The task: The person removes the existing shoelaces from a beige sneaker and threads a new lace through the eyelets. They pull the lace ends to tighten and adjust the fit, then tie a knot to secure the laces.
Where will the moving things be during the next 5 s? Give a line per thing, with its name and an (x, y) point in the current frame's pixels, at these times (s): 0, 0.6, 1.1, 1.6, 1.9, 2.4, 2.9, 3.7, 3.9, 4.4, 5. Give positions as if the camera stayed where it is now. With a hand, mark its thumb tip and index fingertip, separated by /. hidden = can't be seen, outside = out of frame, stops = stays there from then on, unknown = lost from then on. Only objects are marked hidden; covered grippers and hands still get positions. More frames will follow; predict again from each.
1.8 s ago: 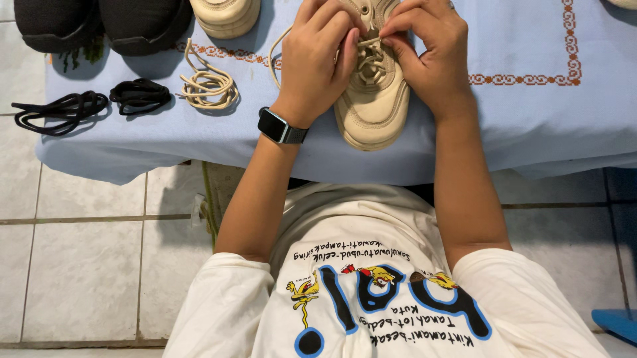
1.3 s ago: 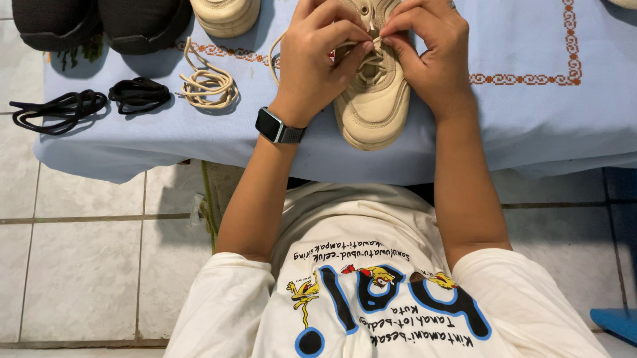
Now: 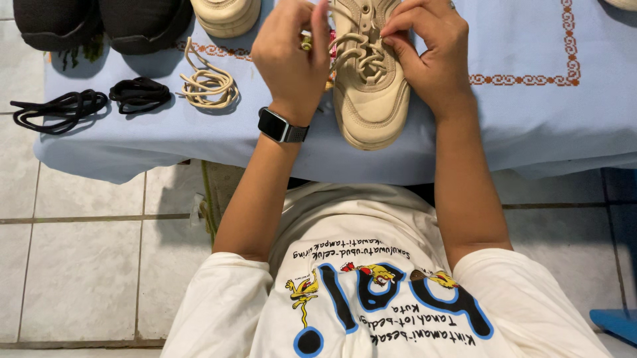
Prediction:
beige shoelace: (356, 52) (354, 50) (348, 52) (353, 50) (365, 43) (369, 44) (378, 42) (348, 40) (350, 38) (346, 41) (370, 59)
beige sneaker: (370, 78) (370, 76) (370, 76) (370, 76) (371, 75) (372, 76) (372, 75) (369, 63) (371, 65) (368, 69) (372, 75)
left hand: (322, 5)/(312, 18) (323, 3)/(306, 12) (304, 15)/(315, 37) (325, 23)/(317, 17) (337, 38)/(337, 3) (367, 64)/(376, 28) (355, 79)/(369, 36) (336, 30)/outside (352, 43)/(337, 4) (335, 43)/(342, 6) (354, 41)/(339, 52)
right hand: (386, 37)/(390, 34) (385, 42)/(388, 35) (375, 53)/(380, 45) (377, 48)/(381, 46) (394, 38)/(400, 37) (383, 42)/(393, 36) (405, 30)/(408, 32) (330, 108)/(336, 96) (330, 103)/(344, 91) (343, 86)/(342, 77) (391, 46)/(391, 25)

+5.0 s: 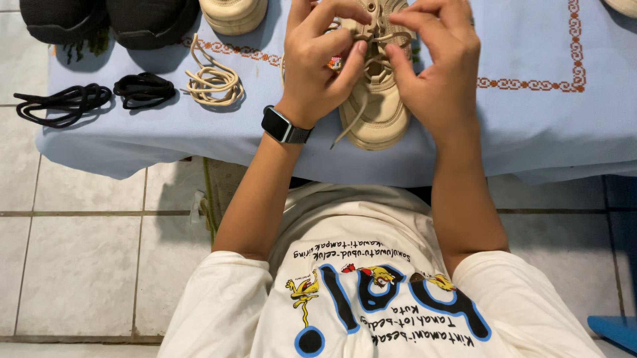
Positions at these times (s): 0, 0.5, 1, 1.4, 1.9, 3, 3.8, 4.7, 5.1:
beige shoelace: (376, 62) (376, 54) (380, 49) (384, 49) (385, 47) (389, 42) (400, 50) (384, 47) (386, 49)
left hand: (360, 43)/(345, 54) (370, 47)/(376, 29) (367, 40)/(365, 31) stops
right hand: (396, 49)/(397, 29) (390, 43)/(392, 41) (395, 35)/(398, 36) (410, 31)/(410, 31) (397, 37)/(400, 32) (397, 35)/(405, 21) (461, 20)/(459, 19) (395, 38)/(401, 12) (403, 32)/(408, 29)

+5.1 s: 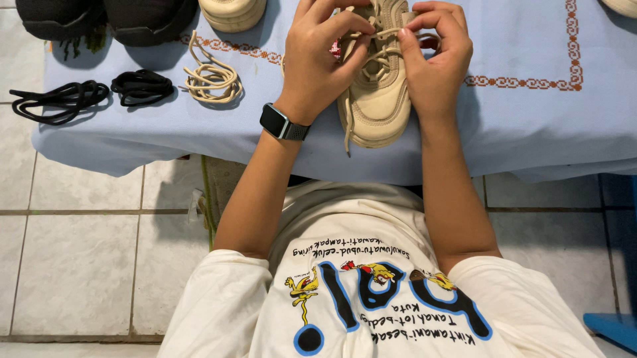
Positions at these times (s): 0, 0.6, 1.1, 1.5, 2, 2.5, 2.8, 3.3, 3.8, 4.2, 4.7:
beige shoelace: (386, 48) (394, 50) (383, 48) (393, 48) (397, 50) (400, 50) (395, 47) (378, 47) (386, 48) (395, 51) (401, 53)
right hand: (403, 30)/(409, 28) (445, 15)/(446, 17) (397, 35)/(403, 29) (423, 19)/(425, 25) (462, 16)/(456, 21) (484, 19)/(477, 21) (437, 23)/(449, 7) (389, 46)/(386, 23) (406, 31)/(412, 30) (444, 20)/(447, 21) (488, 20)/(482, 18)

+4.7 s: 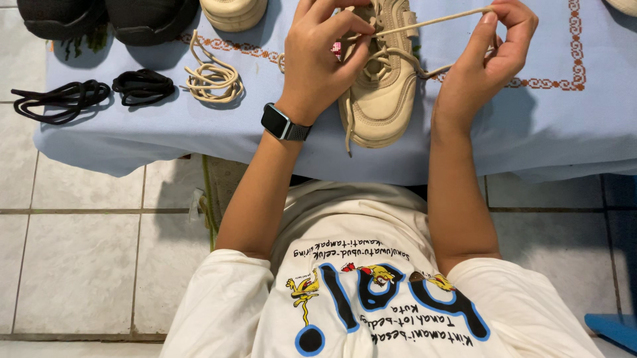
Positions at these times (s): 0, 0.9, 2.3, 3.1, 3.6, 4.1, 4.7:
beige shoelace: (404, 52) (412, 52) (404, 54) (398, 52) (383, 54) (380, 57) (377, 56)
left hand: (362, 40)/(364, 30) (362, 41)/(362, 31) (361, 36)/(360, 29) (378, 65)/(379, 53) (377, 58)/(374, 52) (373, 61)/(369, 54) (362, 60)/(359, 53)
right hand: (492, 19)/(486, 16) (539, 31)/(527, 21) (453, 33)/(480, 5) (419, 47)/(422, 24) (384, 54)/(387, 43) (382, 60)/(389, 50) (389, 48)/(390, 47)

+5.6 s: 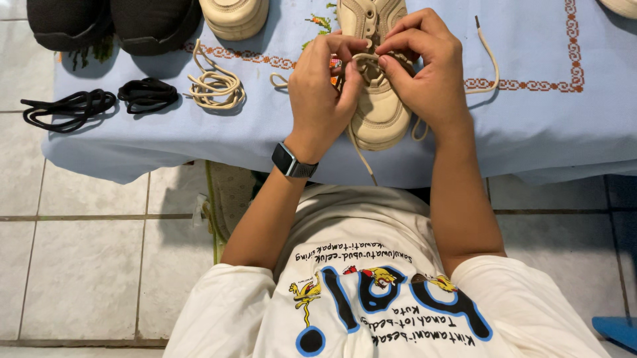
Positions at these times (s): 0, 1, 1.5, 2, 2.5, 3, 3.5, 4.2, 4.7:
beige shoelace: (368, 60) (366, 57) (373, 62) (376, 59) (392, 58) (375, 58) stops
left hand: (358, 61)/(355, 49) (354, 58)/(344, 50) (363, 67)/(361, 38) (376, 67)/(372, 41) (370, 61)/(370, 42) (364, 51)/(362, 31) (375, 57)/(367, 49) (371, 60)/(369, 43) (367, 60)/(359, 52)

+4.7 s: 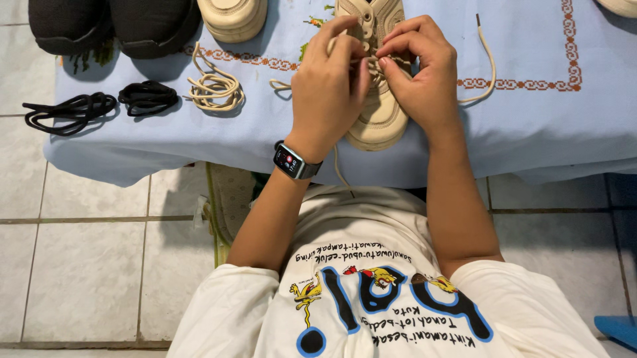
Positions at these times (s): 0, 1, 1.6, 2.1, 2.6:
beige shoelace: (374, 64) (374, 65) (370, 67) (363, 60) (352, 60)
left hand: (364, 62)/(356, 55) (363, 65)/(353, 55) (364, 66)/(357, 59) (351, 60)/(343, 57) (322, 59)/(316, 58)

